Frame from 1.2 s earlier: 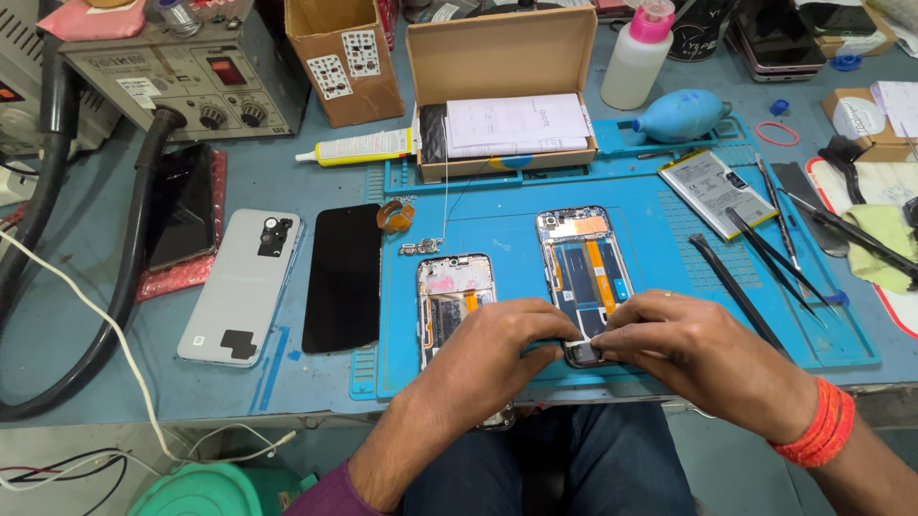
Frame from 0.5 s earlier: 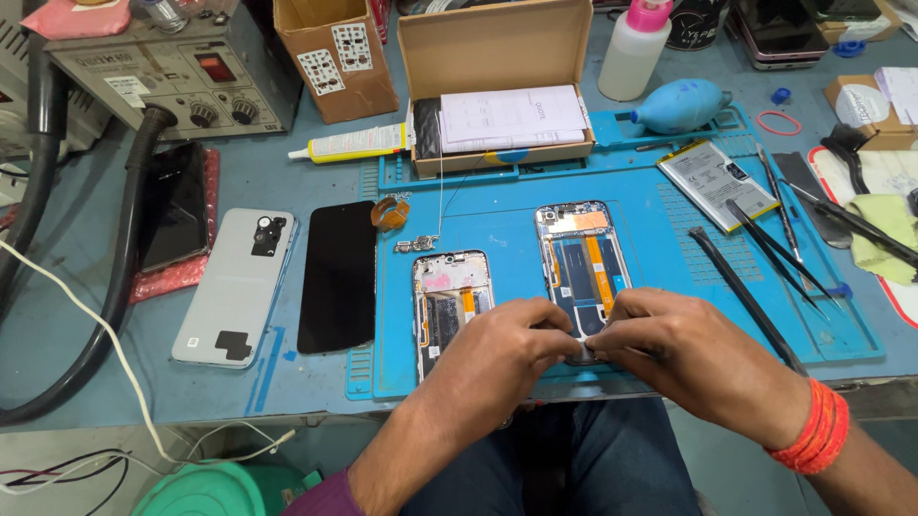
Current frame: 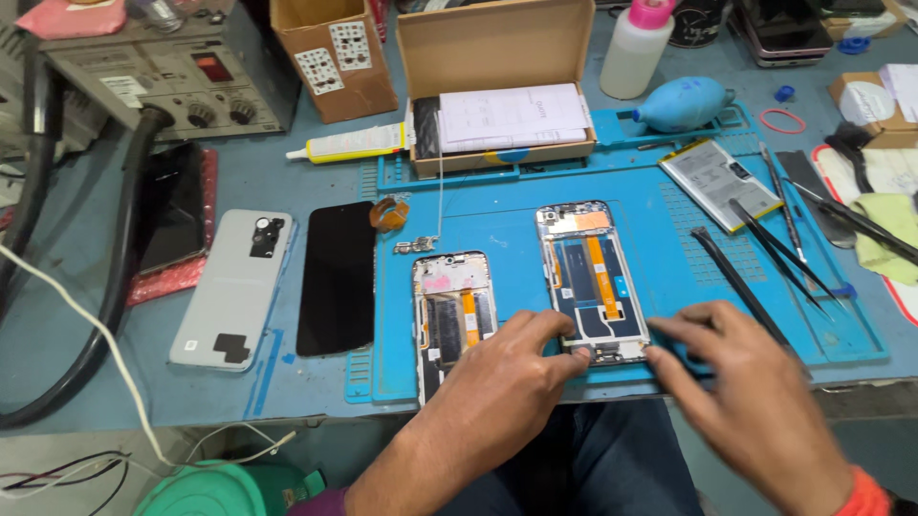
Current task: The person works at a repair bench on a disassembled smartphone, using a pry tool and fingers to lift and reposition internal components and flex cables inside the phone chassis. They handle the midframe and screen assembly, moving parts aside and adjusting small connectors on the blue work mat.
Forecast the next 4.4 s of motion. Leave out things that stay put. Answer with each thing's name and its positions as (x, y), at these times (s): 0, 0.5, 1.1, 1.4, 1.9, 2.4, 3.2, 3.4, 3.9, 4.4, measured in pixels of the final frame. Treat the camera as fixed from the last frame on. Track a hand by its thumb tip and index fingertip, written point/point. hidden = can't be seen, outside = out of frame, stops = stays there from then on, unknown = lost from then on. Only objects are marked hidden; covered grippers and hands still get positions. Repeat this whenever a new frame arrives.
phone chassis with motherboard and orange flex cable: (590, 281) (593, 273) (601, 266) (606, 262) (628, 265) (615, 271) (594, 282) (586, 279) (603, 287) (631, 304)
left hand: (561, 374)/(584, 359) (556, 384)/(585, 358) (608, 366)/(524, 261) (608, 365)/(533, 259) (610, 378)/(551, 275) (609, 375)/(553, 269) (634, 397)/(553, 268) (629, 402)/(537, 275) (628, 400)/(525, 281) (651, 411)/(595, 278)
right hand: (653, 355)/(658, 319) (643, 348)/(648, 312) (672, 344)/(665, 310) (674, 358)/(672, 316) (648, 369)/(643, 326) (683, 355)/(658, 315) (684, 395)/(681, 338) (668, 402)/(671, 341) (650, 400)/(653, 344) (706, 436)/(691, 354)

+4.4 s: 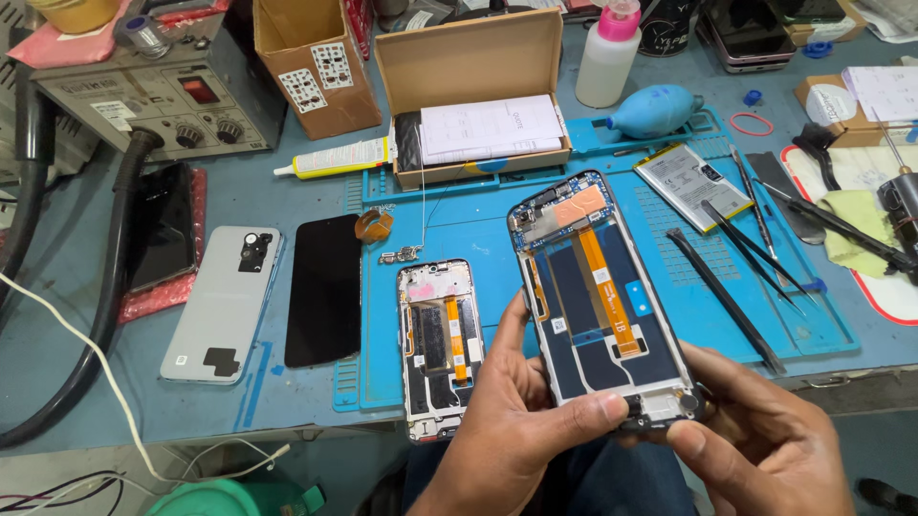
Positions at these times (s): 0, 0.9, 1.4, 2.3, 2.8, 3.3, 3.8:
phone chassis with motherboard and orange flex cable: (604, 301) (585, 280) (583, 278) (616, 291) (633, 285) (579, 299) (572, 290)
left hand: (617, 401)/(569, 277) (603, 399)/(540, 280) (585, 393)/(516, 278) (658, 432)/(574, 294) (456, 333)/(459, 281) (390, 261)/(400, 232) (388, 260)/(393, 229)
right hand: (681, 426)/(668, 348) (678, 394)/(669, 336) (671, 381)/(657, 338) (634, 403)/(660, 283) (650, 353)/(678, 254) (576, 367)/(607, 264) (597, 368)/(632, 265)

